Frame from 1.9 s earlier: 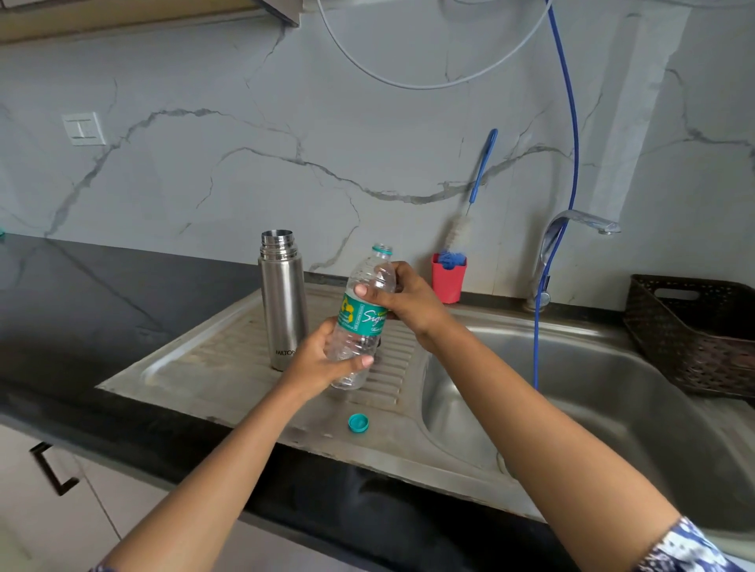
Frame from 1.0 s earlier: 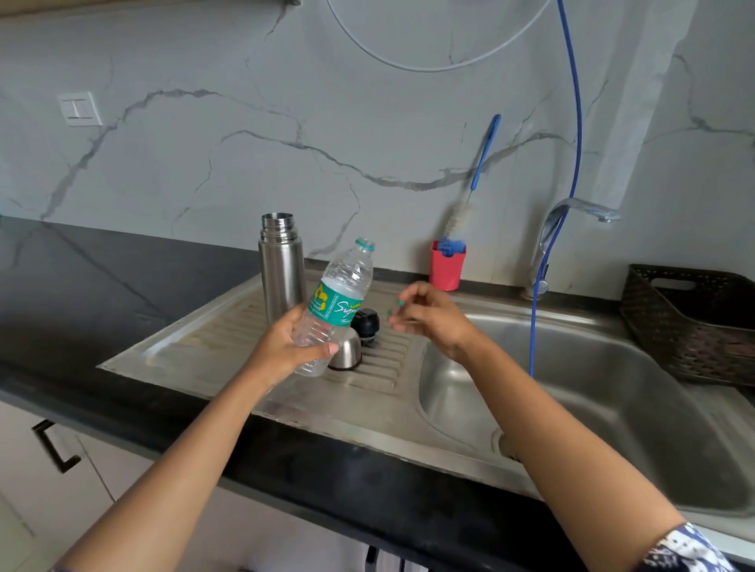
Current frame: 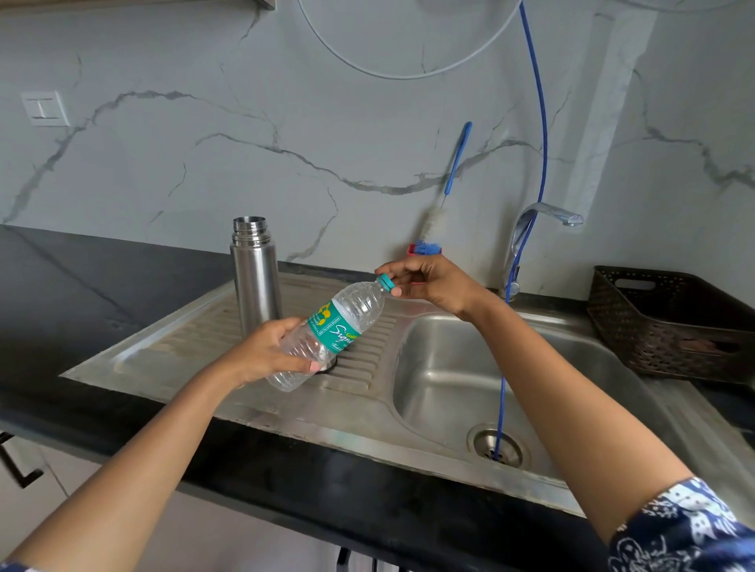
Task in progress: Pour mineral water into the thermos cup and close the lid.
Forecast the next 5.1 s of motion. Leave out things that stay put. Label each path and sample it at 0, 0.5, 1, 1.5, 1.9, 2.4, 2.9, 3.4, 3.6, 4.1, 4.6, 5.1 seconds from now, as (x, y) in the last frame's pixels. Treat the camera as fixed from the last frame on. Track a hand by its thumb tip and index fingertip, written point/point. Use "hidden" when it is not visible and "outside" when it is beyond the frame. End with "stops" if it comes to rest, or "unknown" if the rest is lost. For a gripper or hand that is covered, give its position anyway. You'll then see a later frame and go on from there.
clear plastic water bottle with teal label: (332, 330) (337, 338) (340, 333) (335, 307) (343, 254) (288, 243) (282, 249) stops
teal bottle cap: (386, 282) (395, 298) (386, 273) (375, 245) (367, 193) (290, 205) (276, 211) (273, 211) (273, 211) (273, 211) (273, 211) hidden
black thermos stopper: (342, 331) (342, 331) (342, 331) (342, 331) (342, 331) (342, 331) (342, 331) (342, 331) (342, 331) (339, 324) (297, 204) (248, 211)
left hand: (321, 371)/(326, 331) (329, 376)/(330, 341) (338, 374)/(332, 324) (346, 343)/(330, 308) (229, 286)/(221, 274) (237, 336)/(230, 326) (238, 335)/(230, 324) (240, 335)/(230, 323) (240, 336)/(232, 325) (234, 339)/(226, 329) (278, 280)/(246, 246) (278, 288)/(252, 258)
right hand: (394, 297)/(378, 272) (385, 286)/(397, 306) (389, 272)/(412, 303) (370, 267)/(361, 286) (345, 244)/(361, 233) (277, 242)/(300, 229) (271, 246)/(289, 236) (280, 249)/(307, 232) (314, 281)/(305, 267) (345, 340)/(327, 314) (297, 216)/(289, 191) (261, 225)/(233, 204)

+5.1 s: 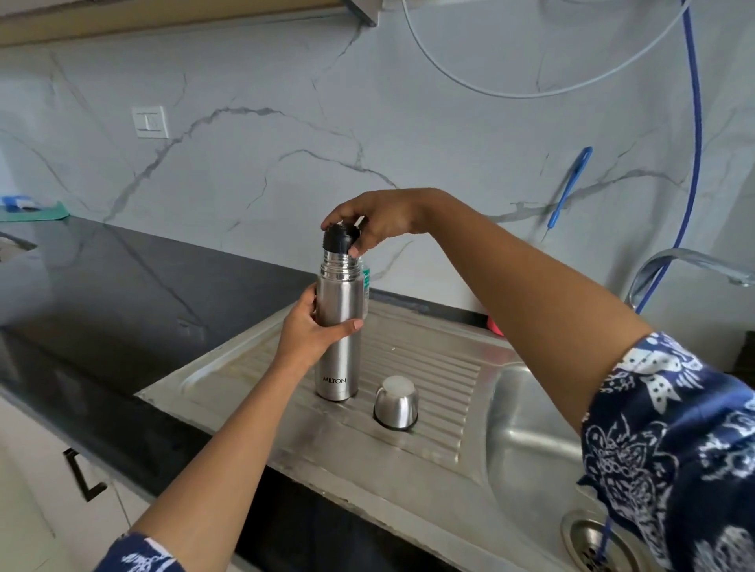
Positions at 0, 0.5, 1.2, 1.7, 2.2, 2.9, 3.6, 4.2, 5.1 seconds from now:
black thermos stopper: (340, 239) (344, 247) (342, 254) (340, 254) (340, 255) (339, 251) (345, 255) (345, 255) hidden
steel thermos cup lid: (396, 402) (396, 402) (396, 402) (396, 402) (396, 402) (396, 402) (396, 402) (397, 372) (345, 259)
left hand: (362, 326)/(336, 288) (362, 328)/(338, 292) (363, 328)/(336, 290) (360, 328)/(337, 292) (362, 329)/(339, 293) (364, 327)/(338, 294) (369, 332)/(338, 299) (363, 345)/(341, 314) (363, 344)/(339, 313)
right hand: (354, 256)/(325, 230) (311, 207)/(353, 233) (337, 254)/(336, 239) (352, 266)/(324, 251) (342, 265)/(326, 245) (316, 254)/(352, 251) (357, 235)/(375, 264) (401, 394)/(393, 359) (319, 264)/(357, 252)

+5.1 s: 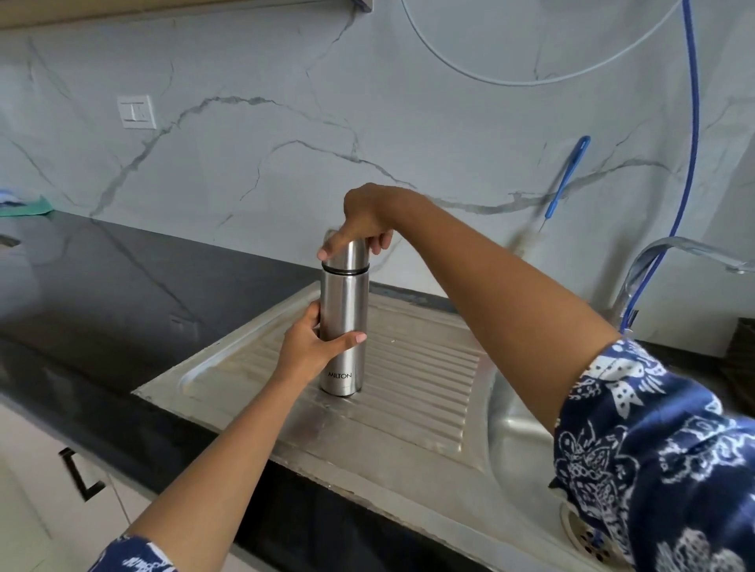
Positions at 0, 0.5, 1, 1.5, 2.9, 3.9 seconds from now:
stainless steel thermos flask: (343, 323) (344, 324) (343, 324) (343, 325) (342, 326) (410, 279)
steel thermos cup lid: (346, 251) (344, 251) (345, 251) (345, 251) (343, 251) (416, 225)
left hand: (365, 337)/(339, 306) (365, 337)/(340, 307) (366, 337)/(342, 304) (366, 335)/(341, 305) (340, 362)/(332, 320) (406, 302)/(398, 275)
right hand: (320, 256)/(357, 244) (335, 252)/(332, 238) (344, 255)/(337, 237) (332, 257)/(338, 237) (329, 301)/(343, 288) (405, 254)/(414, 250)

